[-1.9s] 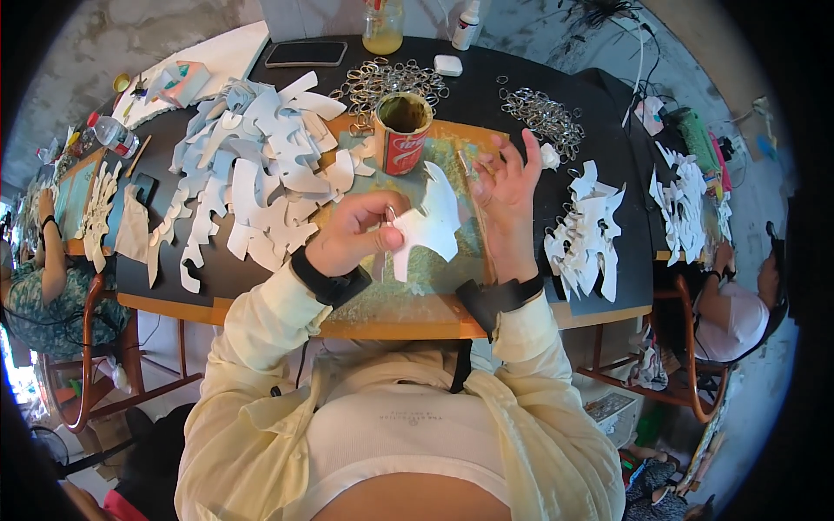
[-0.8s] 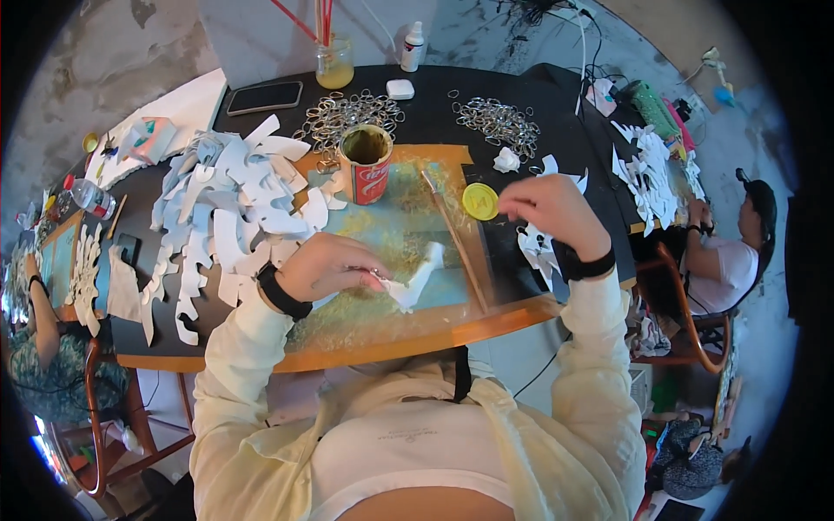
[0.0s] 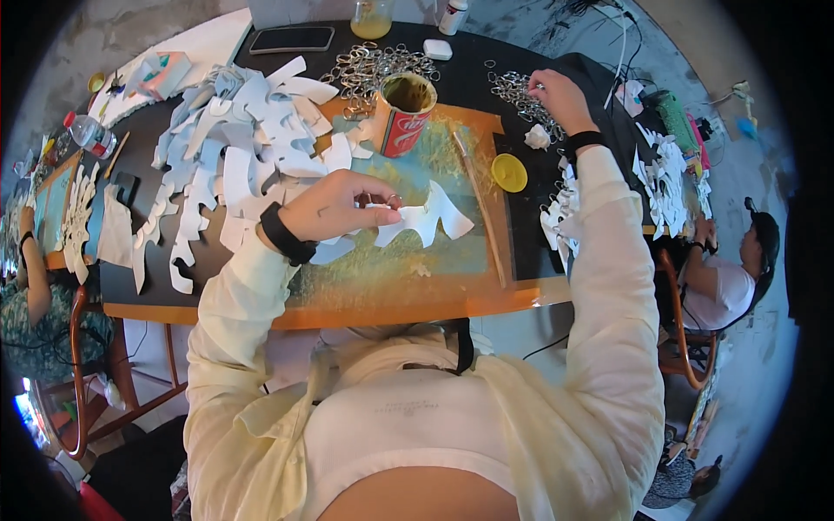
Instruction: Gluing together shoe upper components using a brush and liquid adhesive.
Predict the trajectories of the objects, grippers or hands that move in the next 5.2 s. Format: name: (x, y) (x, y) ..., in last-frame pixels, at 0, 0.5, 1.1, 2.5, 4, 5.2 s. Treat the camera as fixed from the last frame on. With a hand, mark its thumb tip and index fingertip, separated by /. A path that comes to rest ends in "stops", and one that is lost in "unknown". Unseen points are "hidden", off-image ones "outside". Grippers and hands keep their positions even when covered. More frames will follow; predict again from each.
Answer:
white shoe upper piece: (420, 218) (417, 227) (411, 212) (416, 223) (399, 232) (406, 234)
metal ring: hidden (471, 167) (426, 188) (405, 207) (416, 242) (426, 220)
left hand: (395, 218)/(390, 210) (395, 224)/(388, 220) (391, 200)/(384, 201) (394, 223)/(377, 197) (400, 248)/(410, 230) (339, 147)/(360, 162)
right hand: (531, 88)/(534, 85) (479, 170)/(469, 165) (439, 189)/(439, 182) (413, 199)/(410, 187) (435, 249)/(436, 236) (447, 223)/(439, 223)

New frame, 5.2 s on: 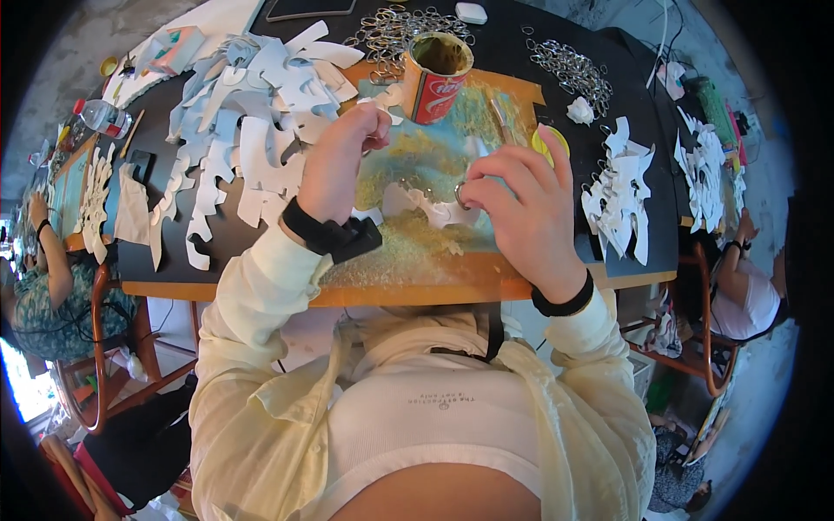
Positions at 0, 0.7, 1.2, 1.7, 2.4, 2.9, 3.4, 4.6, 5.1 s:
white shoe upper piece: (440, 208) (440, 207) (447, 215) (429, 215) (436, 220) (443, 229) (440, 226) (453, 214) (458, 211)
metal ring: (463, 194) (460, 191) (451, 193) (450, 185) (456, 183) (463, 184) (459, 183) (449, 169) (454, 168)
left hand: (367, 111)/(391, 128) (360, 138)/(374, 166) (447, 178)/(444, 184) (442, 167)/(437, 182) (445, 168)/(439, 184) (453, 174)/(444, 187) (453, 174)/(449, 184) (453, 181)/(438, 170) (456, 182)/(437, 173)
right hand: (487, 199)/(477, 198) (481, 195)/(476, 195) (467, 198)/(465, 194) (467, 210)/(471, 200) (484, 213)/(483, 212) (482, 215)/(481, 217) (475, 229)/(469, 200) (492, 226)/(500, 201) (486, 177)/(490, 166)

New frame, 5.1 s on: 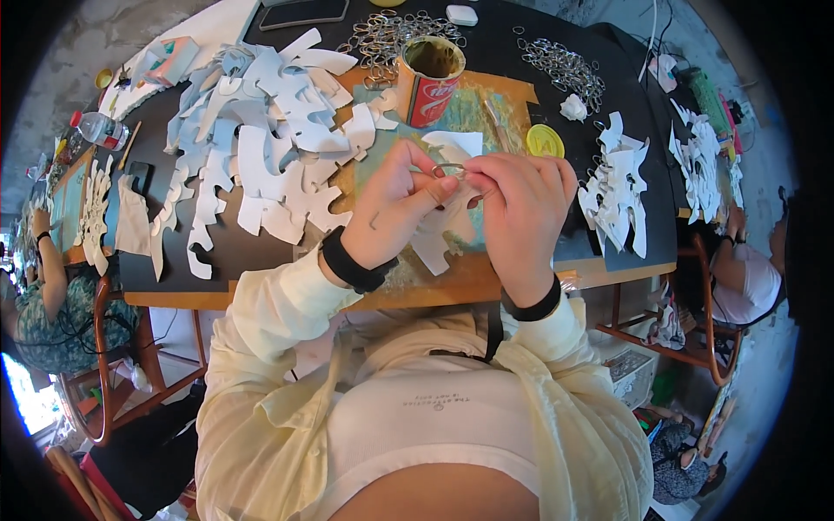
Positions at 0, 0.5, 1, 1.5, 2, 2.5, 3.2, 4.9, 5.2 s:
white shoe upper piece: (453, 211) (439, 205) (448, 204) (460, 191) (456, 171) (456, 179) (453, 190) (457, 183) (460, 168)
metal ring: (448, 169) (434, 167) (437, 174) (441, 172) (442, 162) (443, 153) (443, 175) (443, 171) hidden
left hand: (451, 182)/(432, 175) (439, 179)/(446, 165) (443, 184)/(454, 177) (453, 182)/(462, 174) (441, 176)/(436, 185) (429, 159)/(430, 160) (432, 162)/(432, 169) (450, 193)/(434, 185) (436, 183)/(427, 171)
right hand: (481, 177)/(483, 165) (461, 182)/(467, 177) (464, 174)/(479, 176) (458, 173)/(499, 138) (444, 188)/(444, 178) (457, 165)/(449, 162) (438, 196)/(439, 187) (463, 171)/(454, 172) (448, 179)/(441, 176)

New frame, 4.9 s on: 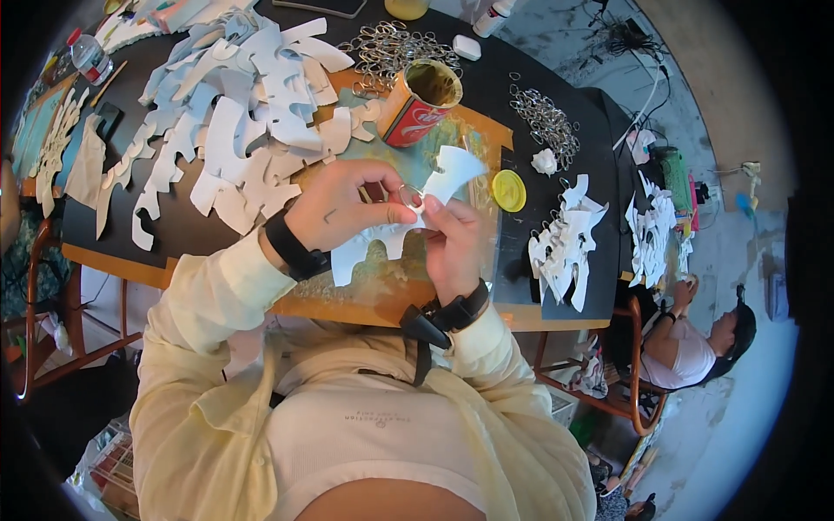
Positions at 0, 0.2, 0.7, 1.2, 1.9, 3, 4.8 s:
white shoe upper piece: (420, 211) (426, 198) (403, 189) (408, 205) (411, 240) (413, 268) (428, 278)
metal ring: (409, 197) hidden hidden hidden (401, 212) (395, 226) (408, 241)
metal ring: hidden hidden hidden hidden (481, 173) (427, 230) (448, 250)
left hand: (411, 220)/(397, 208) (401, 207)/(394, 193) (388, 183)/(387, 182) (399, 195)/(400, 194) (410, 230)/(405, 223) (413, 254)/(402, 242) (433, 263)/(428, 249)
right hand: (428, 200)/(418, 200) (411, 206)/(404, 200) (533, 167)/(533, 164) (525, 119)/(524, 110) (485, 184)/(479, 170) (434, 234)/(434, 221) (476, 297)/(483, 280)

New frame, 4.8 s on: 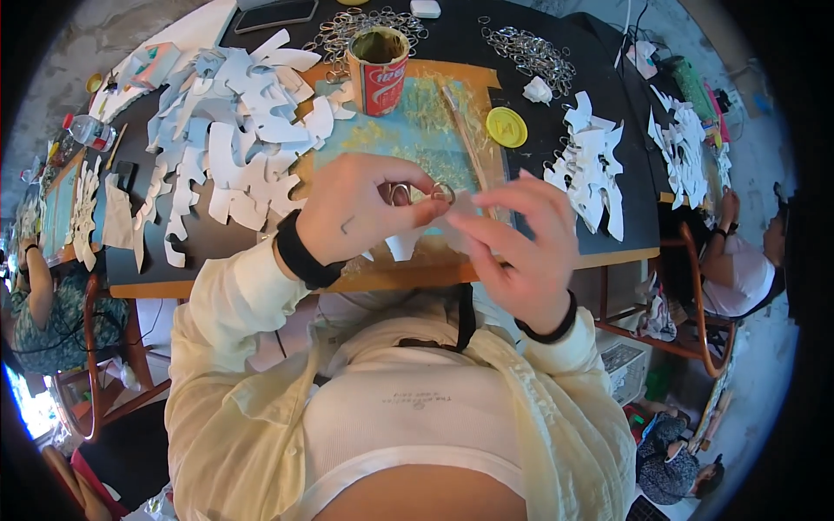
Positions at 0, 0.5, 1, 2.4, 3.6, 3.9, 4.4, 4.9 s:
white shoe upper piece: (430, 227) (418, 230) (444, 231) (457, 202) (467, 200) (450, 205) (454, 201) (462, 192)
metal ring: (443, 194) (449, 195) (463, 201) (461, 171) (452, 159) (439, 165) (437, 167) (447, 161)
left hand: (429, 210)/(424, 198) (438, 198)/(440, 204) (456, 185)/(447, 205) (458, 159)/(446, 171) (460, 174)/(450, 156) (441, 175)/(447, 160) (441, 175)/(450, 164) (443, 171)/(455, 160)
right hand: (477, 233)/(469, 209) (469, 209)/(464, 197) (485, 219)/(481, 213) (475, 220)/(481, 197) (479, 166)/(487, 162) (460, 176)/(477, 168) (462, 165)/(480, 166) (465, 149)/(485, 156)

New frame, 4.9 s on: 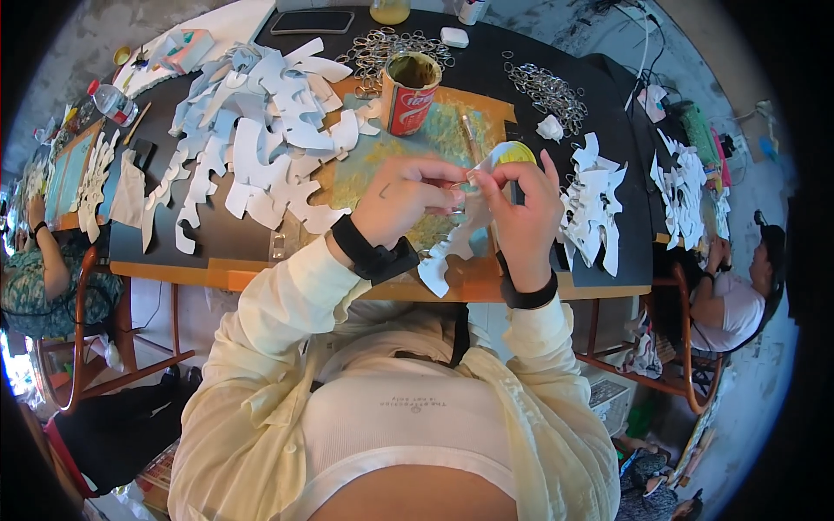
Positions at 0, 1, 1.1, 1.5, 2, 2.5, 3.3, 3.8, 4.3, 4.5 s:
white shoe upper piece: (472, 215) (488, 183) (484, 186) (482, 196) (489, 203) (495, 204) (494, 194) (497, 193) (491, 191) (495, 181)
left hand: (457, 193)/(468, 185) (459, 186)/(463, 190) (453, 190)/(458, 199) (456, 206)/(457, 213) (459, 214)/(460, 211) (468, 215)/(460, 222) (469, 182)/(459, 188) (469, 177)/(457, 182) (475, 171)/(460, 180) (473, 162)/(454, 176)
right hand: (479, 176)/(496, 184) (468, 198)/(523, 146) (469, 205)/(518, 150) (480, 213)/(515, 158) (470, 221)/(522, 167) (486, 206)/(523, 174) (471, 207)/(466, 192) (466, 204)/(467, 173) (467, 210)/(465, 176) (473, 198)/(472, 178)

